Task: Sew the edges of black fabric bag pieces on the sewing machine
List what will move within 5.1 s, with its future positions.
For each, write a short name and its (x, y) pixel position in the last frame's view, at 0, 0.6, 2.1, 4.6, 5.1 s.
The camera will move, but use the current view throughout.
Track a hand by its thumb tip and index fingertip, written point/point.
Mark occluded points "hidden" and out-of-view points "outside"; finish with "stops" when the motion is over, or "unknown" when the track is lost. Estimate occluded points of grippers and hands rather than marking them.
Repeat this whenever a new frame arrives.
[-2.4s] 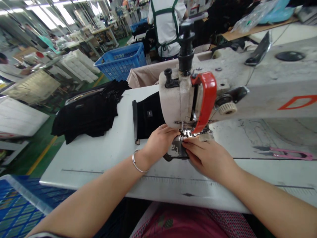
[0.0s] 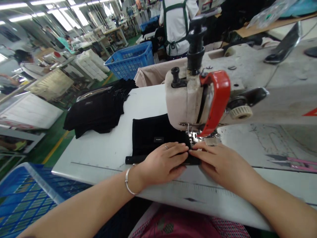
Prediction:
black fabric bag piece with zipper: (158, 139) (158, 126) (156, 122) outside hidden
left hand: (186, 168)/(191, 157) (183, 149)/(186, 142) (185, 139)/(186, 139) outside (77, 150)/(81, 142)
right hand: (202, 159)/(189, 152) (204, 148)/(197, 142) (198, 147)/(191, 140) unknown

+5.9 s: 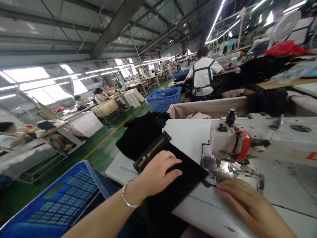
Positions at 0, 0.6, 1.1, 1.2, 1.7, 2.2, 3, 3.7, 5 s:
black fabric bag piece with zipper: (159, 165) (179, 206) (193, 219) (195, 221) (197, 225) (179, 224) (189, 178) (190, 176) (193, 172)
left hand: (177, 168)/(179, 159) (178, 181)/(179, 180) (194, 193)/(194, 187) (194, 194)/(194, 190) (193, 194)/(194, 196) (193, 190)/(195, 189) (216, 165)/(217, 164) (216, 171)/(222, 169) (206, 204)/(225, 194)
right hand: (224, 199)/(217, 191) (218, 213)/(217, 205) (231, 218)/(227, 212) (234, 221)/(228, 212) (228, 220)/(222, 206) (223, 234)/(214, 234) (228, 186)/(217, 180) (228, 187)/(217, 181) (238, 196)/(240, 197)

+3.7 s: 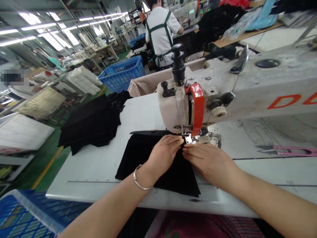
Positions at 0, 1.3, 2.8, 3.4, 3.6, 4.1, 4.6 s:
black fabric bag piece with zipper: (155, 162) (156, 158) (158, 157) (158, 157) (157, 158) (156, 148) (153, 132)
left hand: (180, 147)/(186, 142) (172, 187)/(189, 171) (185, 191)/(197, 184) (190, 197)/(200, 192) (186, 197)/(197, 193) (186, 184)/(193, 182) (181, 156)/(187, 154)
right hand: (192, 159)/(182, 156) (200, 166)/(203, 165) (206, 204)/(198, 203) (208, 207)/(201, 208) (209, 205)/(199, 202) (202, 194)/(191, 186) (195, 169)/(187, 161)

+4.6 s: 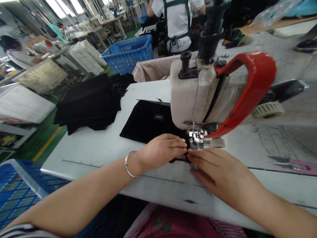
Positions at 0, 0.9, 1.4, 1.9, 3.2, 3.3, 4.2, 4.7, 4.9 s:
black fabric bag piece with zipper: (155, 123) (152, 110) (151, 109) (144, 125) (163, 180) (163, 187) (163, 179) stops
left hand: (181, 154)/(187, 152) (181, 130)/(185, 131) (181, 132)/(183, 131) (178, 133)/(182, 130) unknown
right hand: (195, 169)/(188, 159) (197, 154)/(192, 148) unknown

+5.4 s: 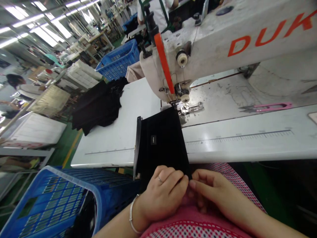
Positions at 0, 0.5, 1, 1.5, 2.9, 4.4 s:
black fabric bag piece with zipper: (160, 144) (159, 140) (159, 126) (157, 113) (150, 96) (154, 134)
left hand: (182, 187)/(188, 180) (181, 177)/(187, 174) (180, 156)/(183, 155) (176, 137)/(181, 134) (171, 110)/(175, 112) (182, 165)/(183, 144)
right hand: (187, 184)/(194, 193) (199, 178)/(186, 175) (191, 156)/(183, 154) (190, 141)/(180, 136) (184, 121)/(180, 119) (191, 145)/(191, 152)

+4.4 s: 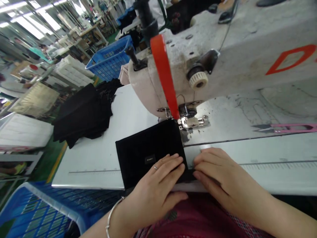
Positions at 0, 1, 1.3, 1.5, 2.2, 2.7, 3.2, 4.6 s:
black fabric bag piece with zipper: (151, 156) (150, 142) (147, 131) (146, 126) (144, 115) (146, 121) (144, 118) (144, 118)
left hand: (187, 200)/(187, 170) (183, 165)/(186, 152) (179, 150)/(182, 142) (177, 141)/(181, 133) (172, 134)/(175, 133) (176, 132)/(179, 132) (175, 127)/(178, 127) (167, 154)/(166, 129)
right hand: (198, 174)/(196, 182) (191, 157)/(180, 151) (188, 144)/(179, 140) (185, 137)/(180, 131) (191, 129)/(198, 131) (188, 136)/(184, 134) (188, 129)/(183, 127) (191, 129)/(184, 124)

